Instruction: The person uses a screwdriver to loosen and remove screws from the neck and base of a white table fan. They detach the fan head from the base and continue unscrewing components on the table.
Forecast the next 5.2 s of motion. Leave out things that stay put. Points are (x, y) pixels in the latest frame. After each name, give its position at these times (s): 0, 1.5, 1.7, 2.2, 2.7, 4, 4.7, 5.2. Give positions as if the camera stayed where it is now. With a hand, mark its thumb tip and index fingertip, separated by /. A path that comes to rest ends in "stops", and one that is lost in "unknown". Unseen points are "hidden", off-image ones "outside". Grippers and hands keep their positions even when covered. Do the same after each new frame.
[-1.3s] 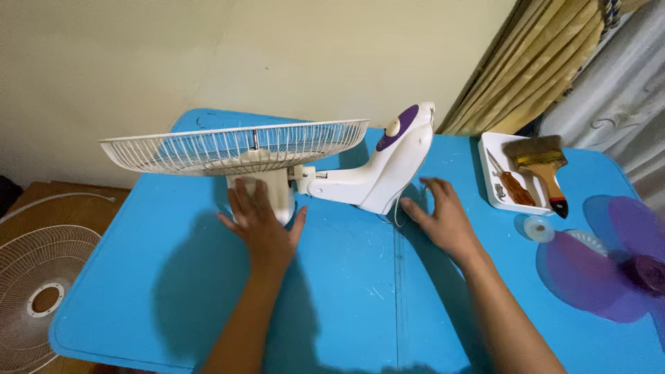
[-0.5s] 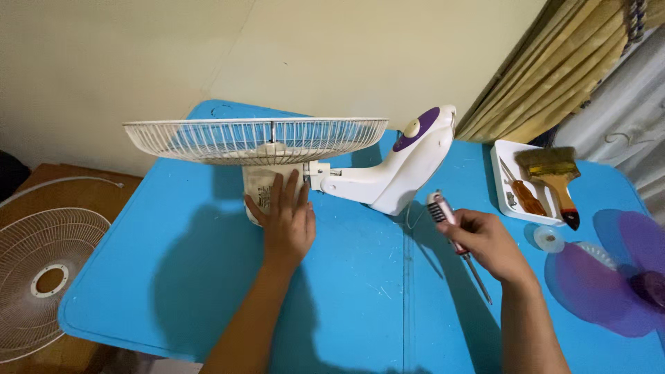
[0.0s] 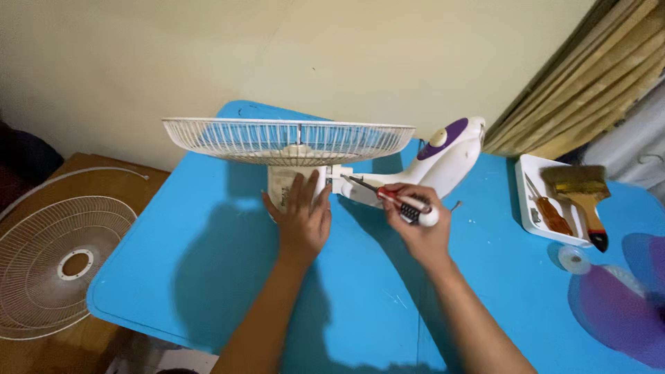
screwdriver with stars-and-stripes handle: (395, 198) (359, 219) (361, 212) (370, 206) (357, 216) (358, 210) stops
white fan base with purple dial panel: (434, 171) (434, 171) (430, 170) (427, 161) stops
left hand: (327, 205)/(328, 186) (329, 220)/(297, 173) (334, 217)/(295, 174) (337, 217)/(296, 176) (336, 215)/(298, 174) (332, 214)/(298, 176) (329, 222)/(302, 178) (364, 208)/(356, 227)
right hand: (386, 204)/(399, 193) (353, 233)/(360, 220) (354, 232)/(359, 215) (358, 224)/(368, 203) (355, 234)/(352, 205) (359, 218)/(347, 221) (368, 212)/(357, 215) (347, 236)/(365, 209)

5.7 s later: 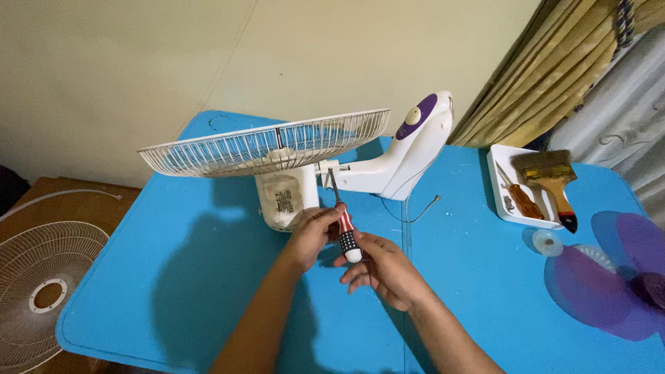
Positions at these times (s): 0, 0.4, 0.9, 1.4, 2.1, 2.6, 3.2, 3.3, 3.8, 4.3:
left hand: (338, 206)/(346, 221) (320, 206)/(316, 202) (312, 204)/(312, 192) stops
right hand: (361, 232)/(344, 240) (363, 227)/(348, 247) (352, 222)/(348, 233) (349, 217)/(344, 239) (350, 217)/(334, 233) (350, 211)/(339, 225) (362, 213)/(337, 222) (354, 213)/(337, 218) (350, 209)/(332, 217) (350, 204)/(333, 213)

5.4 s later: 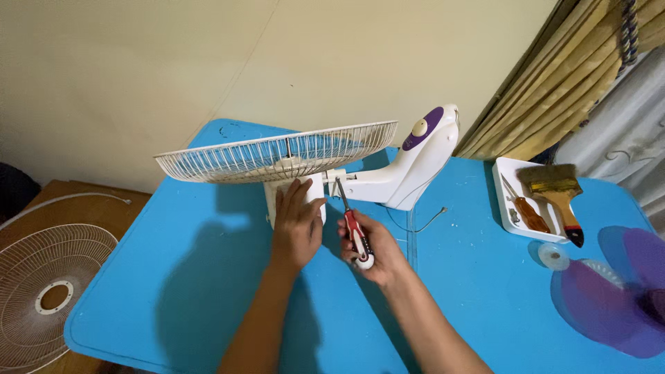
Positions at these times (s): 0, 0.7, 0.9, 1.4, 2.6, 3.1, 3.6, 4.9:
left hand: (316, 213)/(322, 200) (319, 214)/(323, 201) (318, 216)/(323, 202) (318, 216)/(323, 202) (318, 215)/(323, 201) (320, 214)/(325, 202) (319, 215)/(325, 202) (331, 205)/(341, 179)

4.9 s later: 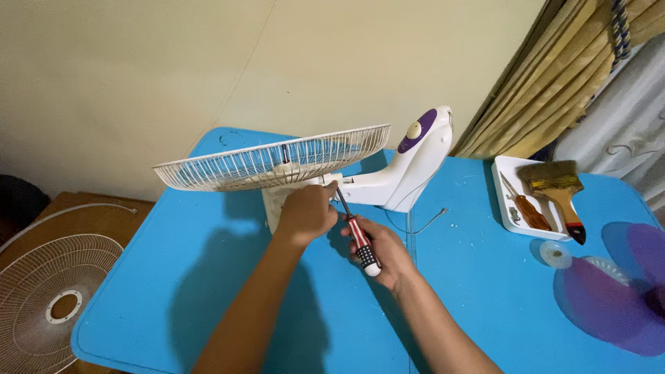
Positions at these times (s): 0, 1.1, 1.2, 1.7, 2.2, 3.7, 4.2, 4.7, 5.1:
screwdriver with stars-and-stripes handle: (355, 231) (365, 247) (372, 250) (426, 269) (473, 275) (566, 273) (564, 266) (520, 264) (452, 262)
small metal screw: hidden (343, 194) (349, 196) (402, 207) (459, 211) hidden hidden hidden hidden
left hand: (326, 210)/(335, 183) (332, 214)/(340, 196) (339, 214)/(348, 195) (393, 221)/(398, 207) (444, 227)/(449, 208) (462, 260)/(466, 254) (467, 264)/(473, 257) (450, 248)/(456, 243) (373, 243)/(375, 234)
right hand: (361, 216)/(346, 221) (361, 236)/(355, 230) (367, 240)/(361, 233) (419, 255)/(410, 248) (465, 265)/(456, 253) (568, 267)/(553, 257) (564, 258)/(548, 255) (516, 252)/(497, 250) (448, 271)/(443, 255)

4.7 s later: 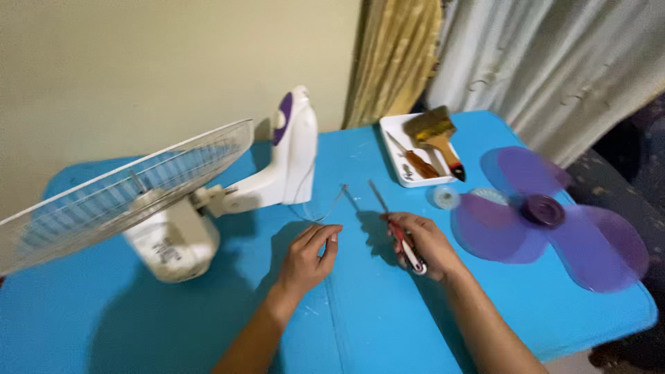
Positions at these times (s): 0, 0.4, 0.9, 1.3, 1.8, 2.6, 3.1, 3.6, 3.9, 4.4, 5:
screwdriver with stars-and-stripes handle: (397, 230) (340, 247) (317, 259) (324, 259) (333, 259) stops
white fan head with motor and rear grille: (156, 213) (156, 213) (154, 217) (157, 222) (152, 220) (146, 220) (142, 223) (140, 222) (139, 225) (140, 224) (148, 222)
white fan base with purple dial panel: (291, 162) (291, 162) (291, 162) (291, 162) (295, 166) (310, 170) (309, 177) (310, 166) (313, 180) (310, 213) (314, 219)
left hand: (334, 235)/(339, 228) (251, 258)/(251, 248) (201, 265)/(166, 245) (223, 256)/(141, 249) (214, 251)/(126, 246) (213, 250)/(125, 247) (212, 253)/(126, 249) (212, 254)/(128, 246) (213, 254)/(129, 246) (215, 253)/(137, 245) (319, 278)/(316, 223)
right hand: (397, 217)/(384, 220) (343, 256)/(338, 241) (320, 268)/(316, 252) (291, 243)/(291, 229) (271, 178)/(313, 148) (293, 171)/(318, 152) (286, 166)/(322, 128) (295, 174)/(314, 141) (294, 169)/(314, 140) (304, 180)/(321, 188) (317, 191)/(334, 185)

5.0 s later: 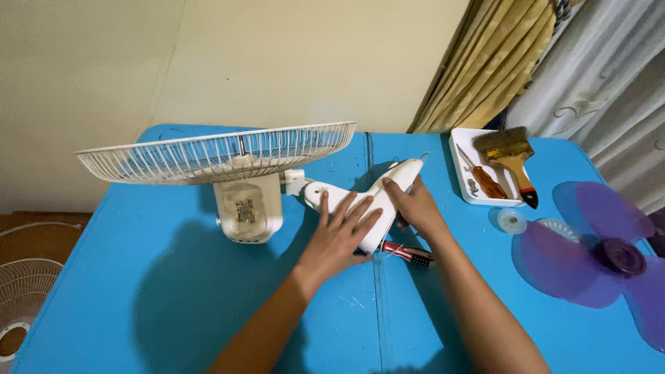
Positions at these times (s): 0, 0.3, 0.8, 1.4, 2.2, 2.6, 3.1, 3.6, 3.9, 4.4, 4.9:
screwdriver with stars-and-stripes handle: (395, 248) (395, 248) (395, 248) (395, 248) (424, 235) (475, 194) (444, 188) (428, 199) (428, 200) (424, 200) (412, 200)
white fan base with purple dial panel: (372, 206) (370, 202) (375, 195) (379, 191) (384, 183) (385, 182) (386, 183) (379, 208) (376, 210) (374, 210) (375, 216)
left hand: (369, 263)/(378, 209) (367, 251)/(377, 205) (366, 238)/(372, 184) (368, 226)/(370, 175) (374, 200)/(366, 155) (361, 193)/(367, 166) (348, 194)/(348, 172) (327, 196)/(329, 179) (326, 202)/(329, 182) (359, 229)/(331, 175) (351, 227)/(335, 180)
right hand: (385, 178)/(399, 177) (403, 187)/(415, 175) (396, 272)/(389, 255) (475, 212)/(487, 198) (441, 241)/(443, 228) (510, 186)/(506, 183) (480, 185)/(485, 178) (465, 198)/(467, 191) (466, 195)/(467, 189) (466, 197)/(466, 189) (437, 206)/(451, 191)

